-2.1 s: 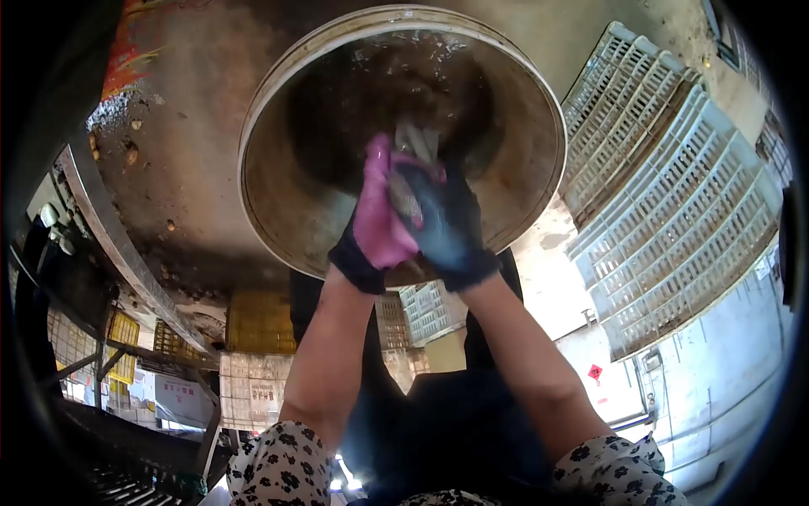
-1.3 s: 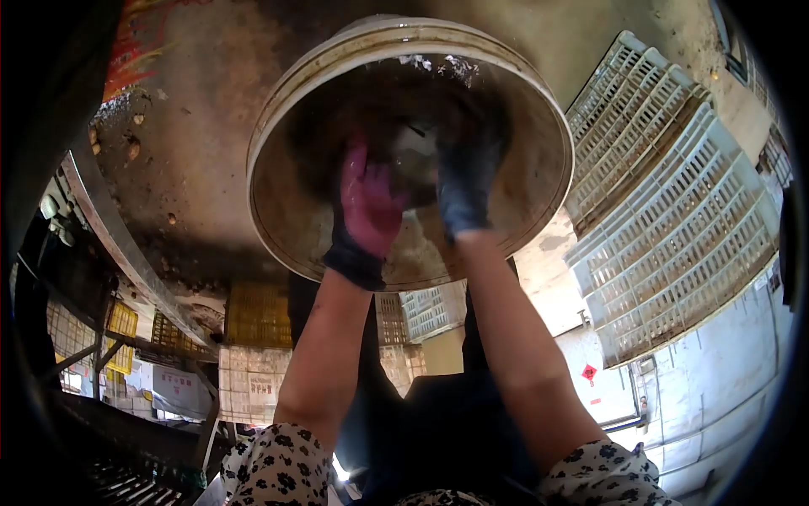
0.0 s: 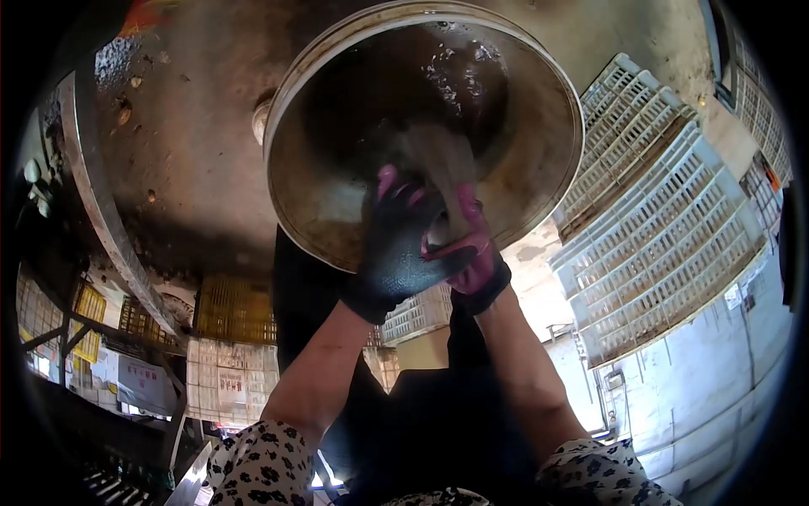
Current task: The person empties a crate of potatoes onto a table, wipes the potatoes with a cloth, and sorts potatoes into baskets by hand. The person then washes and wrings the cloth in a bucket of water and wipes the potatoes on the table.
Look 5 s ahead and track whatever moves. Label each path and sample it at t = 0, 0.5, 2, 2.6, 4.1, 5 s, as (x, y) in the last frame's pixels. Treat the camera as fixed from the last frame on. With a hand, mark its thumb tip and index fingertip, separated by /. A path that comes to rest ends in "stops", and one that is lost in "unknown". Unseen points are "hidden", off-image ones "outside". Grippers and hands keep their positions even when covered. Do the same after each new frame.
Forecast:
grey cloth: (442, 177) (464, 241) (472, 183) (443, 247) outside outside
left hand: (466, 247)/(449, 196) (380, 155)/(428, 133) (424, 178)/(409, 139) (441, 191)/(469, 191) outside outside
right hand: (469, 199)/(424, 191) (472, 296)/(426, 291) (568, 168)/(527, 138) (453, 325)/(429, 321) outside outside

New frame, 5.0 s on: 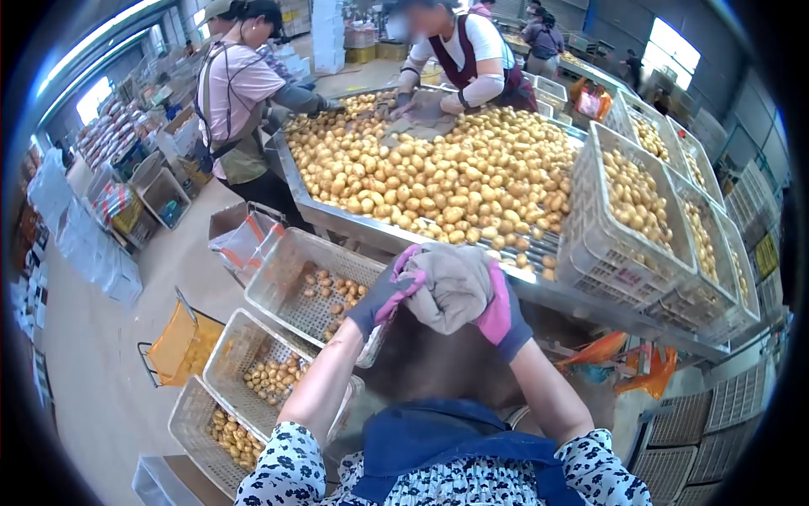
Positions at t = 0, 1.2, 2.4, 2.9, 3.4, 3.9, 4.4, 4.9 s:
grey cloth: (450, 286) (430, 190) (413, 105) (420, 174) (436, 147) (443, 138) (437, 143) (428, 131)
left hand: (426, 272)/(422, 252) (329, 174)/(332, 164) (309, 71)/(302, 66) (406, 184)/(401, 161) (423, 131)/(414, 122) (409, 148)/(408, 142) (395, 157)/(397, 153) (371, 103)/(374, 100)
right hand: (499, 261)/(472, 252) (525, 221)/(527, 202) (524, 113)/(520, 99) (459, 186)/(463, 174) (465, 133)/(469, 124) (490, 129)/(490, 118) (470, 153)/(466, 153) (462, 155)/(460, 150)

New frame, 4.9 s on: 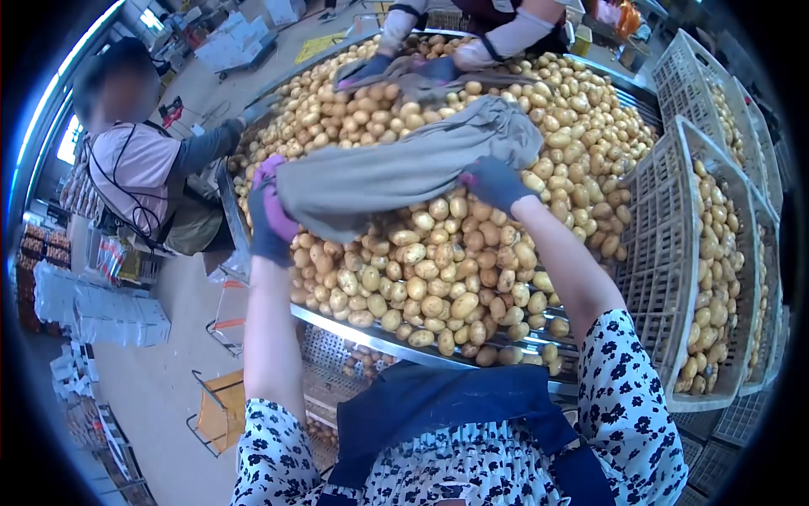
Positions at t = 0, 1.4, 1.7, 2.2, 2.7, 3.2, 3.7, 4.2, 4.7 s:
grey cloth: (398, 171) (442, 276) (432, 245) (414, 198) (424, 225) (401, 155) (429, 211) (424, 209) (535, 256)
left hand: (278, 170)/(283, 157) (297, 259)/(276, 240) (390, 286)/(377, 259) (398, 217)/(390, 206) (412, 236)/(400, 213) (364, 109)/(350, 96) (403, 227)/(397, 206) (400, 290)/(395, 257) (432, 294)/(432, 273)
right hand: (466, 183)/(462, 171) (585, 300)/(590, 245) (450, 281)/(460, 249) (428, 182)/(431, 169) (434, 235)/(443, 210) (418, 98)/(423, 75) (494, 234)/(487, 217) (474, 161)/(472, 153) (660, 310)/(670, 284)

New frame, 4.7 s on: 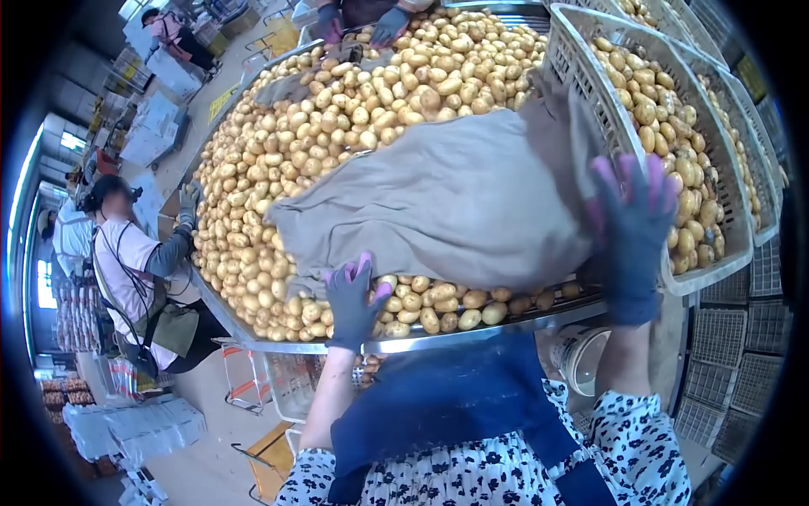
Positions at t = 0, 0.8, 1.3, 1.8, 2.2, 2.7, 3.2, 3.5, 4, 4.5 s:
grey cloth: (442, 202) (428, 254) (429, 212) (425, 245) (425, 236) (463, 102) (457, 127) (456, 150) (443, 179) (430, 135)
left hand: (379, 282)/(368, 262) (393, 297)/(369, 274) (393, 244)/(373, 222) (368, 224)/(367, 192) (357, 234)/(343, 207) (445, 59)/(428, 38) (440, 71)/(427, 52) (427, 148)/(426, 126) (395, 181)/(382, 150) (401, 70)/(379, 56)
right hand: (604, 194)/(599, 160) (473, 256)/(475, 225) (472, 227)/(477, 193) (486, 200)/(487, 189) (499, 199)/(502, 196) (497, 56)/(500, 40) (494, 66)/(505, 58) (495, 137)/(493, 120) (458, 130)/(463, 102) (439, 57)/(447, 43)

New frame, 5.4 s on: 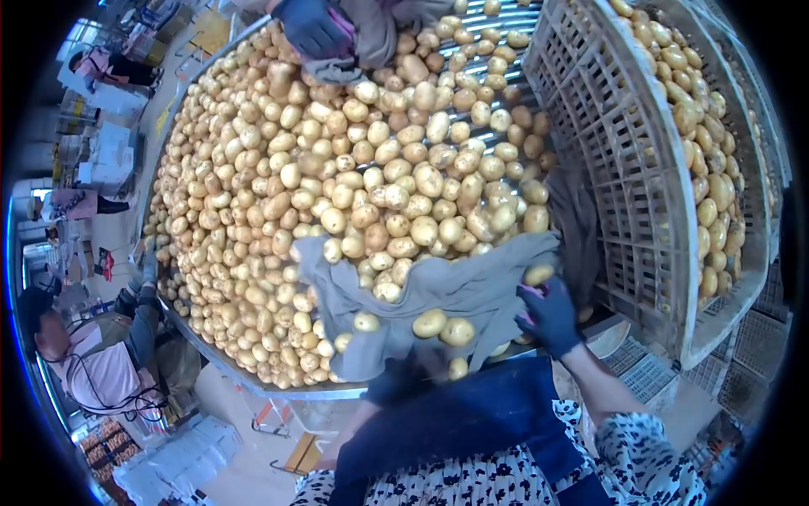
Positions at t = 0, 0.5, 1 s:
grey cloth: (436, 304) (409, 153) (290, 104)
left hand: (419, 357)/(413, 348) (390, 221)/(380, 198) (344, 88)/(344, 88)
right hand: (521, 318)/(521, 288) (437, 103)/(436, 87) (407, 75)/(422, 67)

